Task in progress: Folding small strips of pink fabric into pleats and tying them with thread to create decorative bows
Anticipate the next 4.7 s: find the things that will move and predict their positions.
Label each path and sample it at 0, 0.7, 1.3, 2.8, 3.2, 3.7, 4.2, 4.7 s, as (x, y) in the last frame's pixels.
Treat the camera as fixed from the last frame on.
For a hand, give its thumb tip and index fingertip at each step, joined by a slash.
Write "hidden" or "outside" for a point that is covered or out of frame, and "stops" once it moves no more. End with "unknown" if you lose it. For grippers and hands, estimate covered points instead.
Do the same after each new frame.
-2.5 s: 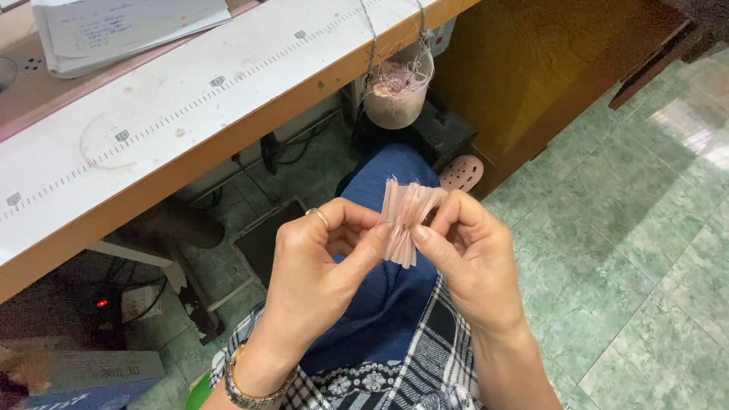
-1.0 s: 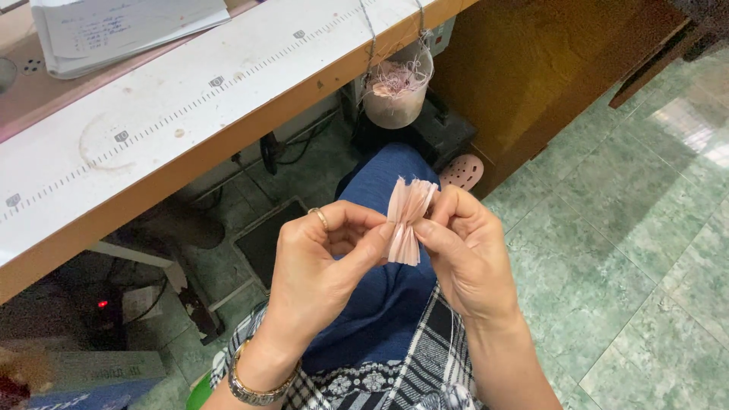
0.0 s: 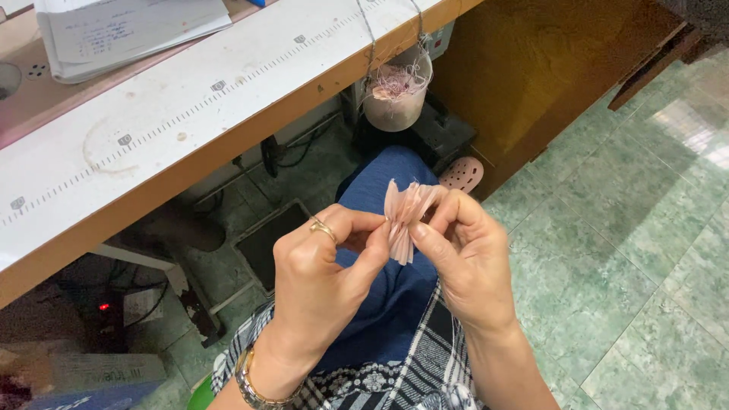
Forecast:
pleated pink fabric strip with needle and thread: (404, 221) (403, 214) (395, 213) (397, 243) (394, 256) (394, 258) (394, 261) (393, 264)
left hand: (384, 225)/(384, 235) (388, 224)/(389, 224) (398, 242)/(381, 225) (378, 244)/(382, 245) (380, 252)/(388, 244) (380, 256)/(385, 253) (381, 260)/(388, 259) (380, 261)/(386, 262)
right hand: (414, 226)/(435, 243) (408, 222)/(430, 238) (398, 228)/(418, 249) (407, 270)/(406, 208) (398, 262)/(397, 249) (397, 274)/(400, 264) stops

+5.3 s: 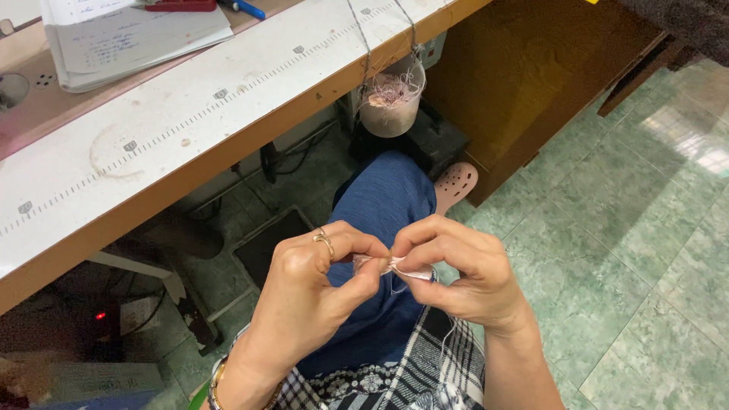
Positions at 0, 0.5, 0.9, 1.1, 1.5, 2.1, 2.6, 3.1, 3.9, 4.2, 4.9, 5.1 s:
pleated pink fabric strip with needle and thread: (394, 265) (395, 261) (399, 260) (402, 261) (395, 248) (384, 223) (376, 221) (376, 222) (378, 219) stops
left hand: (380, 261)/(384, 264) (395, 260)/(390, 259) (400, 269)/(394, 264) (402, 267)/(396, 268) (390, 252)/(381, 256) (373, 240)/(368, 247) (365, 233)/(361, 238) (368, 236)/(360, 239) (368, 233)/(360, 235) (370, 233)/(361, 237) (369, 233)/(364, 234) (374, 237)/(367, 242)
right hand: (401, 266)/(404, 271) (397, 260)/(409, 265) (403, 265)/(411, 262) (410, 265)/(417, 262) (412, 258)/(406, 237) (406, 242)/(413, 246) (380, 264)/(386, 263) (372, 265)/(376, 263) (397, 244)/(415, 236) (427, 224)/(426, 216) (390, 251)/(379, 245) (408, 230)/(381, 246)

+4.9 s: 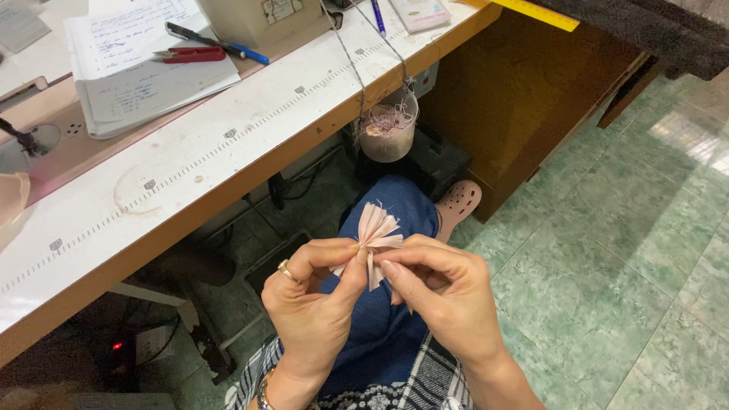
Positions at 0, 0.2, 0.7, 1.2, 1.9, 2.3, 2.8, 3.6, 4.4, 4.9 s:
pleated pink fabric strip with needle and thread: (372, 241) (376, 243) (392, 260) (394, 264) (399, 269) (401, 273) (397, 270) (376, 252) (355, 259) (351, 267)
left hand: (364, 253)/(360, 254) (370, 257)/(362, 262) (383, 269)/(375, 273) (386, 273)/(377, 274) (387, 276)/(381, 280) (394, 278)/(388, 285) (389, 275)/(384, 279) (363, 265)/(357, 268) (345, 275)/(338, 278) (341, 278)/(336, 283)
right hand: (385, 269)/(374, 264) (400, 249)/(377, 265) (398, 247)/(416, 250) (396, 252)/(393, 259) (397, 247)/(393, 241) (384, 248)/(391, 238) (380, 238)/(385, 229) (405, 231)/(400, 225) (358, 297)/(350, 240) (353, 290)/(344, 248)

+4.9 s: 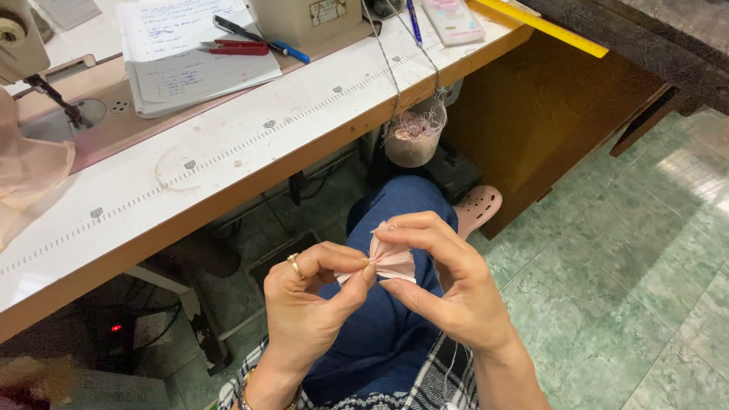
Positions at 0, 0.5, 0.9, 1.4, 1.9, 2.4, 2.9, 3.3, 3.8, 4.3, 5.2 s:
pleated pink fabric strip with needle and thread: (384, 259) (384, 262) (384, 260) (380, 248) (387, 237) (437, 183) (421, 189) (430, 198) (425, 200) (420, 199) (422, 213)
left hand: (371, 269)/(367, 273) (375, 274)/(369, 277) (376, 272)/(370, 275) (368, 261)/(361, 266) (376, 250)/(368, 252) (427, 195)/(419, 197) (407, 203)/(402, 205) (415, 212)/(409, 215) (415, 212)/(406, 215) (411, 211)/(404, 215) (410, 219)/(403, 218)
right hand: (384, 281)/(380, 239) (389, 270)/(382, 248) (393, 266)/(389, 252) (464, 228)/(450, 234) (462, 229)/(450, 238) (463, 212)/(461, 199) (488, 214)/(474, 216) (422, 230)/(414, 222) (415, 236)/(411, 210) (412, 236)/(412, 210) (421, 230)/(426, 231)

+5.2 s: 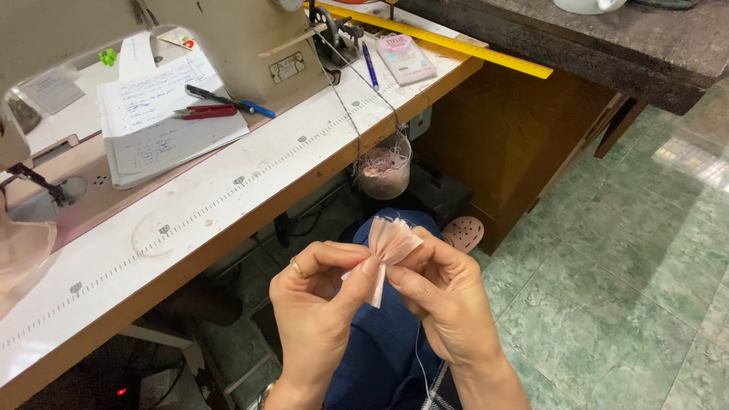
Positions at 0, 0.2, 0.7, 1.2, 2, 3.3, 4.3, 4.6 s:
pleated pink fabric strip with needle and thread: (386, 254) (387, 258) (384, 257) (381, 258) (376, 259) (402, 252) (399, 258) (399, 262)
left hand: (374, 263)/(367, 262) (377, 266)/(367, 264) (365, 265)/(357, 267) (356, 264)/(348, 266) (349, 259)/(339, 263) (384, 272)/(379, 268) stops
right hand: (389, 271)/(394, 271) (390, 274)/(399, 277) (391, 278)/(410, 282) (393, 280)/(413, 284) (398, 275)/(419, 282) (407, 269)/(429, 281) (390, 276)/(387, 253) (388, 277)/(390, 263)

